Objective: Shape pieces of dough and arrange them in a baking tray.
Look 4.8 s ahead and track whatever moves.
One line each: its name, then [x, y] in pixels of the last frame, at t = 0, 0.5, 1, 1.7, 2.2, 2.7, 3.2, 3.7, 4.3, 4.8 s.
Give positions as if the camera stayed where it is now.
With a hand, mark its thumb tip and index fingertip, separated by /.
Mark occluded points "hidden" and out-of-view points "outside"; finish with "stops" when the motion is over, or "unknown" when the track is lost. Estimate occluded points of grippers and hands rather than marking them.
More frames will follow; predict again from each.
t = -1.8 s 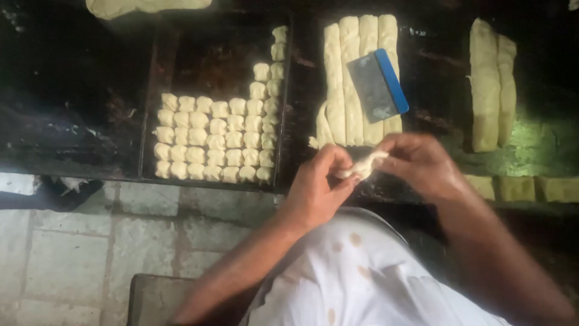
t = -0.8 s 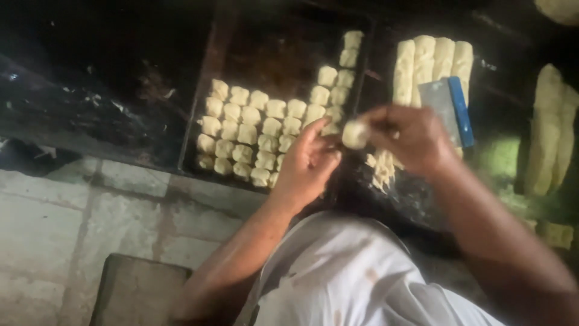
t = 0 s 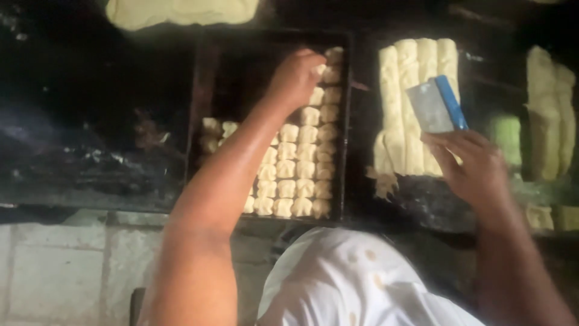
small dough piece: [318, 71] [299, 75] [293, 80] stops
small dough piece: [539, 217] [539, 217] [518, 208] [324, 172] [383, 192] [400, 192] [460, 222] [367, 189] [342, 180] [309, 125]
left hand: [314, 70]/[323, 59] [299, 69]/[301, 65] [327, 107]/[327, 91] [321, 168]/[318, 154] [386, 194]/[384, 182] [387, 180]/[391, 166] [372, 194]/[367, 192] [369, 197]/[357, 171] [342, 182]/[345, 168] [292, 181]/[286, 157]
right hand: [432, 144]/[427, 135] [510, 188]/[507, 182] [490, 204]/[498, 191] [359, 184]/[353, 171] [386, 177]/[385, 161] [405, 199]/[404, 189] [441, 216]/[443, 207] [377, 183]/[376, 172] [368, 198]/[362, 194] [325, 117]/[322, 112]

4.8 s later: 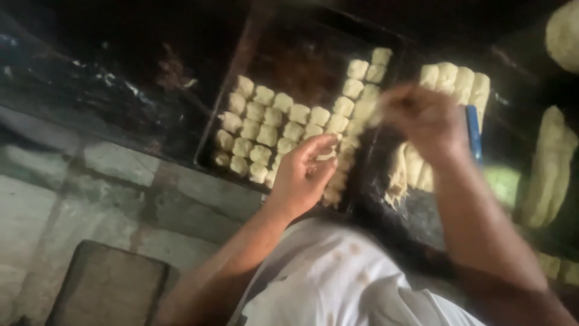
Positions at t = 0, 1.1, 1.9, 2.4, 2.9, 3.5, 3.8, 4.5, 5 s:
small dough piece: [369, 109] [362, 32] stops
small dough piece: [548, 266] hidden [433, 219] [392, 152] [418, 180] [417, 194] [433, 193] [410, 183] [390, 193]
left hand: [335, 161]/[334, 133] [325, 163]/[326, 156] [420, 222]/[422, 209] [382, 159]/[377, 142] [410, 187]/[411, 173] [411, 183]/[422, 186] [429, 203]/[428, 194] [411, 195]/[423, 183] [394, 191]/[390, 147]
right hand: [385, 107]/[384, 100] [494, 108]/[494, 103] [429, 226]/[430, 216] [375, 197]/[375, 189] [431, 182]/[438, 174] [410, 206]/[425, 199] [440, 192]/[437, 183] [415, 210]/[426, 203] [399, 199]/[398, 188]

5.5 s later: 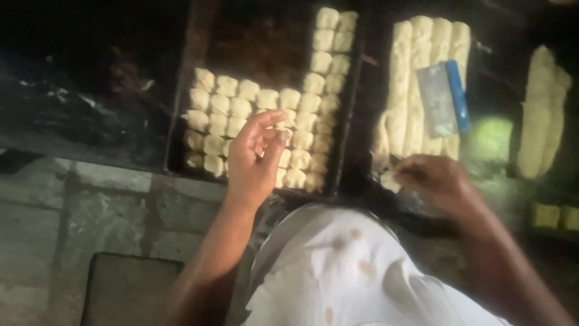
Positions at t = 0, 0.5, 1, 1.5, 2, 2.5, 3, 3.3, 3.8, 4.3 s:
small dough piece: [391, 180] [292, 73] [301, 73] [287, 70] stops
small dough piece: [546, 216] [546, 216] [546, 216] [546, 216] [427, 220] [401, 182] [402, 178] [381, 160] [329, 140] [292, 51]
left hand: [287, 135]/[281, 113] [270, 88]/[265, 71] [297, 66]/[304, 65] [321, 54]/[321, 35] [443, 221]/[447, 190] [419, 182]/[415, 173] [405, 187]/[412, 171] [388, 167]/[393, 156] [320, 138]/[312, 112] [287, 75]/[286, 63]
right hand: [399, 178]/[397, 171] [303, 72]/[303, 69] [448, 117]/[439, 110] [573, 222]/[571, 209] [445, 223]/[446, 214] [415, 201]/[422, 195] [407, 174]/[422, 164] [388, 187]/[401, 179] [342, 148]/[333, 134] [357, 43]/[352, 48]

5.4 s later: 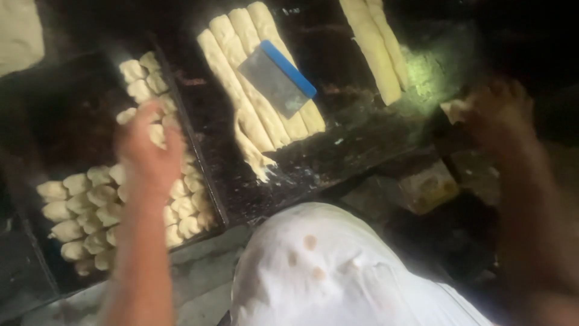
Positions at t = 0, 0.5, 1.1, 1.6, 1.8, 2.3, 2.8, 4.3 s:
small dough piece: [456, 110] [295, 170] [268, 197] [274, 218] [207, 215] [190, 220] [159, 217] [119, 99]
left hand: [170, 125]/[159, 104] [306, 169]/[316, 163] [285, 199]/[275, 196] [211, 218]/[201, 229] [219, 215]/[209, 226] [218, 205]/[220, 187] [178, 204]/[146, 178] [108, 91]/[110, 90]
right hand: [453, 111]/[467, 108] [310, 182]/[314, 161] [299, 175]/[290, 164] [285, 191]/[265, 172] [244, 195]/[228, 169] [236, 217]/[223, 201] [194, 200]/[181, 196] [438, 117]/[432, 116]

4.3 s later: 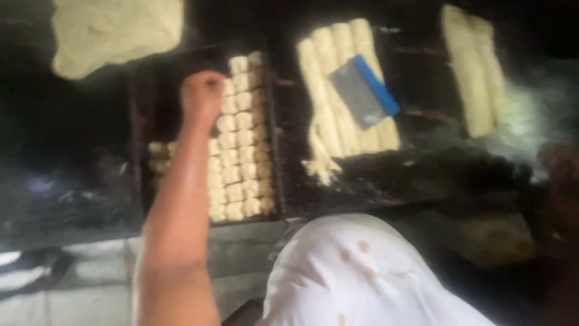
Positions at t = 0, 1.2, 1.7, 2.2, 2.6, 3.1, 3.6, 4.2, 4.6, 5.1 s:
small dough piece: [226, 87] [210, 86] stops
small dough piece: hidden [288, 160] [290, 170] [302, 166] [314, 164] [306, 168] [261, 159] [260, 165] [250, 164] hidden
left hand: [218, 79]/[219, 79] [296, 168]/[297, 159] [279, 168]/[281, 165] [285, 164]/[295, 153] [306, 182]/[300, 176] [296, 179]/[303, 158] [251, 166]/[249, 150] [245, 176]/[242, 157] [229, 181]/[205, 156] [189, 202]/[188, 190]
right hand: [537, 158]/[530, 156] [336, 189]/[333, 179] [293, 189]/[293, 179] [306, 189]/[298, 175] [318, 161]/[313, 150] [304, 192]/[304, 180] [311, 209]/[295, 195] [264, 168]/[263, 166] [244, 164]/[239, 160] [226, 70]/[223, 69]

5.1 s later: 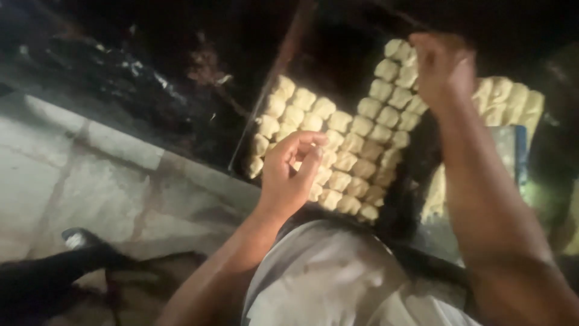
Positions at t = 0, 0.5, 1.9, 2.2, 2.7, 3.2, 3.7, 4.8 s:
dough scraper with blue handle: [508, 156] [508, 156] [498, 114] [454, 77] stops
long dough strip: [522, 136] [522, 136] [522, 136] [485, 125] [562, 321] outside [577, 294] [574, 280]
left hand: [318, 149]/[323, 136] [307, 148]/[312, 142] [351, 179]/[355, 169] [414, 191]/[415, 181] [478, 228]/[521, 231] [576, 281]/[544, 276] [578, 295]/[555, 285] [499, 252]/[501, 230]
right hand: [416, 40]/[411, 36] [388, 33]/[391, 39] [521, 87]/[532, 68] [512, 77]/[526, 65] outside outside outside [506, 274]/[518, 261]

